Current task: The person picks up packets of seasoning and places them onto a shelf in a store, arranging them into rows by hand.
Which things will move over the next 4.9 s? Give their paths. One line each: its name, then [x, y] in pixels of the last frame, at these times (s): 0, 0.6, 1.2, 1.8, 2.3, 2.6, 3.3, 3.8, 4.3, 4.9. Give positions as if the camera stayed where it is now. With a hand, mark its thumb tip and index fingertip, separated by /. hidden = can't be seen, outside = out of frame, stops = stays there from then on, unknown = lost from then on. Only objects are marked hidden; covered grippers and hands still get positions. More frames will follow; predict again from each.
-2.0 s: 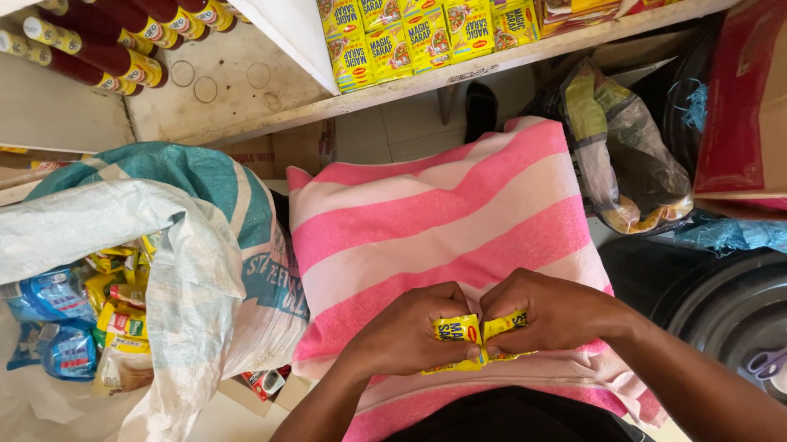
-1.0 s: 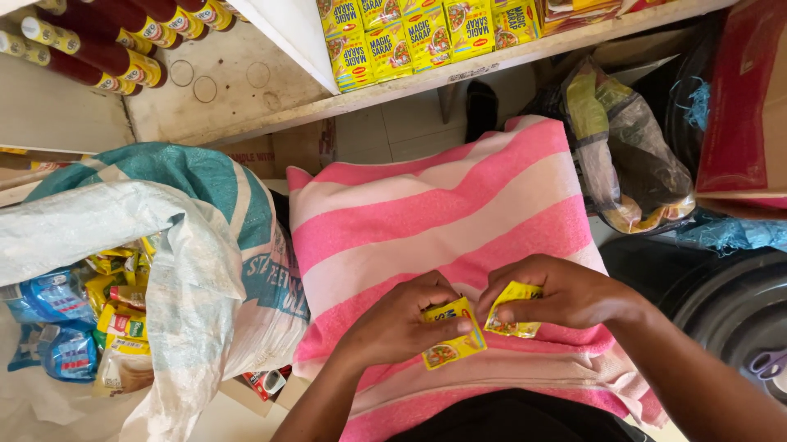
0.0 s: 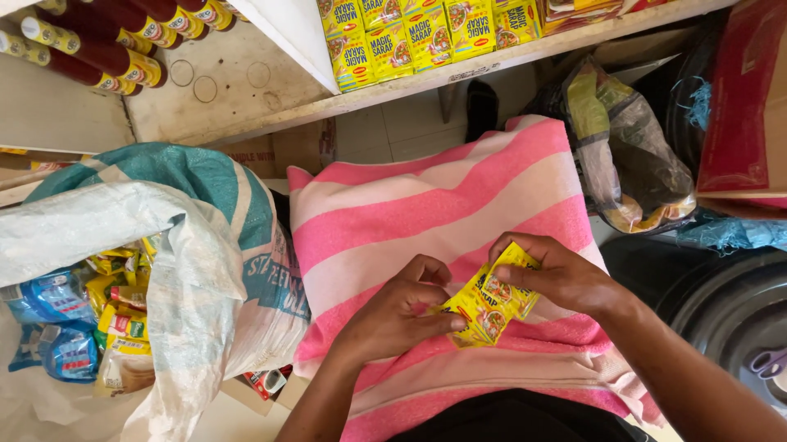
small bunch of yellow Magic Sarap sachets: [482, 307] [462, 327] [462, 331] [458, 334] [452, 340] [451, 339] [449, 348] [418, 293] [426, 240] [389, 219]
yellow Magic Sarap sachet: [515, 277] [504, 319] [503, 327] [508, 336] [509, 337] [511, 333] [520, 346] [493, 269] [463, 234] [446, 208]
left hand: [459, 327]/[455, 312] [463, 319]/[466, 306] [469, 314]/[466, 314] [469, 357]/[464, 325] [464, 350]/[462, 330] [466, 342]/[465, 333] [466, 356]/[460, 344] [431, 277]/[444, 273] [428, 230]/[443, 227] [384, 205]/[395, 196]
right hand: [498, 274]/[493, 271] [483, 325]/[470, 307] [476, 324]/[486, 321] [490, 348]/[493, 336] [488, 346]/[493, 342] [488, 342]/[496, 340] [506, 360]/[490, 357] [484, 260]/[475, 257] [467, 241]/[464, 238] [472, 215]/[471, 210]

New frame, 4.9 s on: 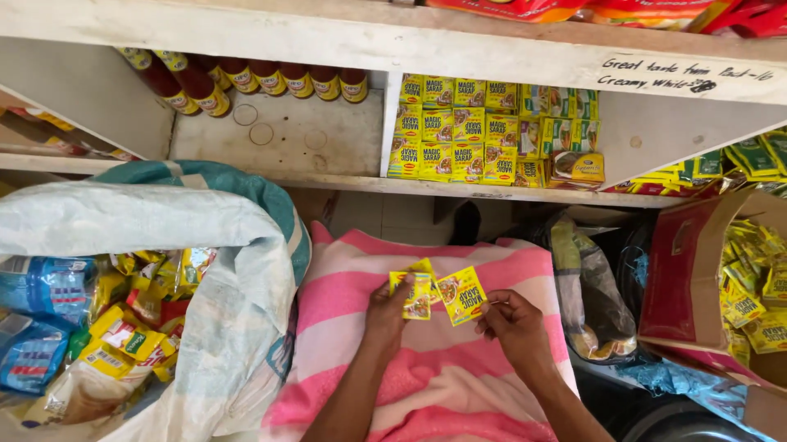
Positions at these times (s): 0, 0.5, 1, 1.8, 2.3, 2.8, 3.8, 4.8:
small bunch of yellow Magic Sarap sachets: [412, 292] [422, 299] [422, 297] [426, 293] [421, 290] [419, 287] [415, 277] [417, 274]
yellow Magic Sarap sachet: [462, 296] [456, 290] [464, 123] hidden hidden hidden hidden hidden
right hand: [486, 307]/[483, 302] [481, 301]/[479, 296] [475, 136]/[477, 135] [440, 97]/[439, 101] [457, 195]/[458, 203] [444, 303]/[444, 297] [442, 115]/[442, 115] [444, 130]/[448, 155]

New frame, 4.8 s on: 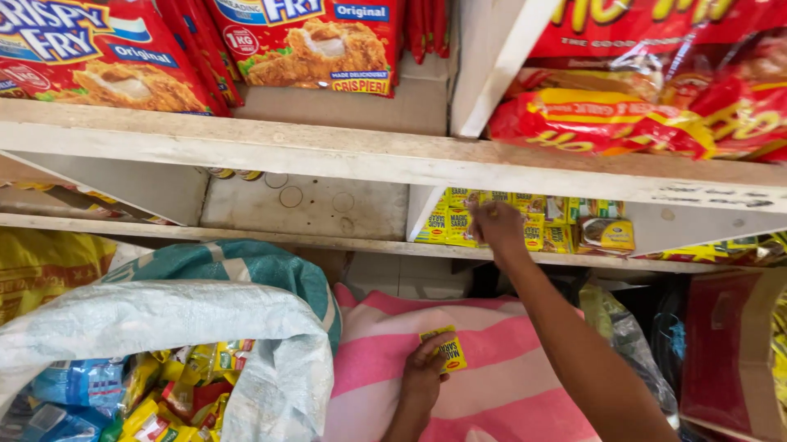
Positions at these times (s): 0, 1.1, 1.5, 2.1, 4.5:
small bunch of yellow Magic Sarap sachets: [444, 349] [458, 358] [473, 224] [458, 206] hidden
left hand: [445, 355]/[452, 337] [461, 367]/[444, 331] [458, 358]/[442, 329] [458, 356]/[448, 332] [446, 368]/[444, 349]
right hand: [471, 204]/[474, 227] [479, 369]/[478, 361] [488, 235]/[488, 229] [449, 197]/[451, 197] outside

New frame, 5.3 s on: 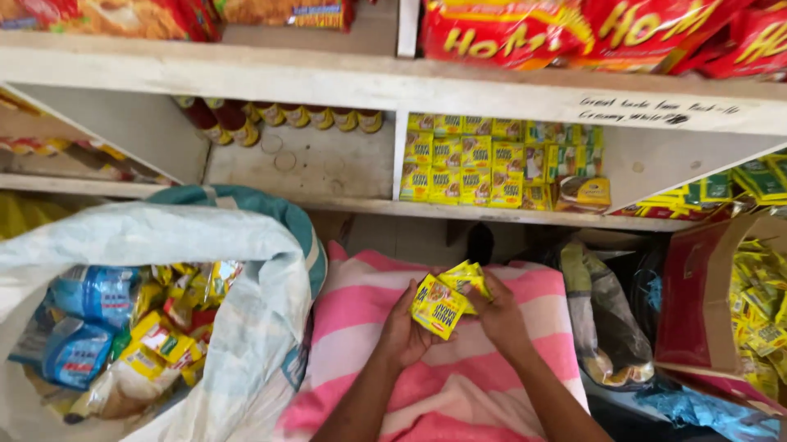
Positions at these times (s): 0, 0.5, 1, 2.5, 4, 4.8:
handful of yellow Magic Sarap sachets: [445, 300] [430, 296] [434, 299] [425, 294] stops
left hand: [409, 283]/[441, 279] [410, 282]/[435, 272] [434, 304]/[430, 267] [432, 299]/[422, 271] [440, 302]/[425, 272] [438, 302]/[424, 267]
right hand: [467, 290]/[467, 275] [443, 327]/[444, 288] [452, 316]/[461, 284] [468, 166]/[472, 161] [445, 309]/[448, 303] [454, 302]/[453, 300]

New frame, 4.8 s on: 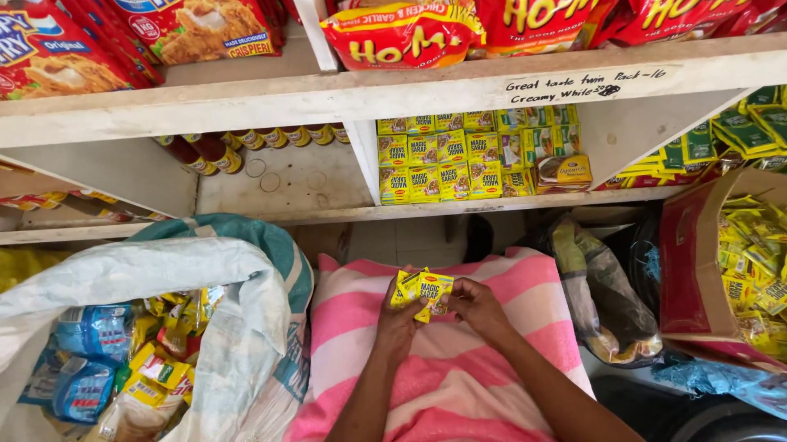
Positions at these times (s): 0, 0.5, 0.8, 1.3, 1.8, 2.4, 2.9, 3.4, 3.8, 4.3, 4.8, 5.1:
yellow Magic Sarap sachet: [435, 292] [434, 291] [457, 216] [463, 151] hidden hidden hidden hidden hidden hidden hidden hidden
yellow Magic Sarap sachet: hidden hidden hidden hidden hidden hidden [445, 278] [446, 309] [443, 304] [457, 266] [491, 153] [485, 156]
left hand: [426, 299]/[410, 267] [423, 298]/[406, 268] [422, 297]/[405, 270] [412, 286]/[397, 262] [411, 287]/[407, 266] [422, 297]/[408, 267] [416, 287]/[415, 270] [426, 297]/[411, 268] [429, 299]/[411, 267] [422, 294]/[405, 269] stops
right hand: [445, 298]/[445, 296] [444, 304]/[446, 293] [471, 229]/[470, 218] [470, 150]/[475, 146] [476, 184]/[480, 183] [450, 300]/[449, 297] [461, 287]/[463, 284] [467, 300]/[457, 292] [456, 299]/[459, 281] [475, 272]/[475, 265] [500, 150]/[503, 146] [491, 151]/[502, 151]

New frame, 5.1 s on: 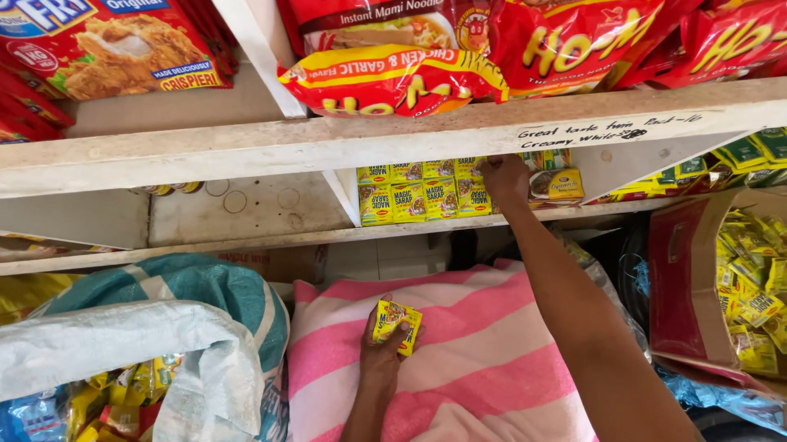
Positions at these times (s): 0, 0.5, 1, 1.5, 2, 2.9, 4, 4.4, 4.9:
handful of yellow Magic Sarap sachets: [396, 327] [410, 331] [415, 337] [407, 335] [405, 335] [402, 331] [406, 338] stops
yellow Magic Sarap sachet: hidden hidden hidden [437, 332] [471, 260] [475, 201] [473, 203] [473, 203] hidden
yellow Magic Sarap sachet: hidden hidden hidden hidden hidden hidden [418, 315] [446, 246] [443, 200]
left hand: [407, 325]/[391, 299] [411, 331]/[402, 302] [425, 345]/[412, 309] [419, 342]/[405, 306] [405, 332]/[398, 304] [403, 328]/[396, 303] [408, 331]/[402, 307] [409, 332]/[405, 310] [400, 331]/[401, 309]
right hand: [479, 163]/[489, 163] [448, 321]/[447, 318] [436, 338]/[440, 326] [451, 326]/[452, 319] [479, 264]/[478, 260] [483, 197]/[491, 205] [435, 323]/[436, 321] [463, 257]/[463, 251] [452, 201]/[459, 201]

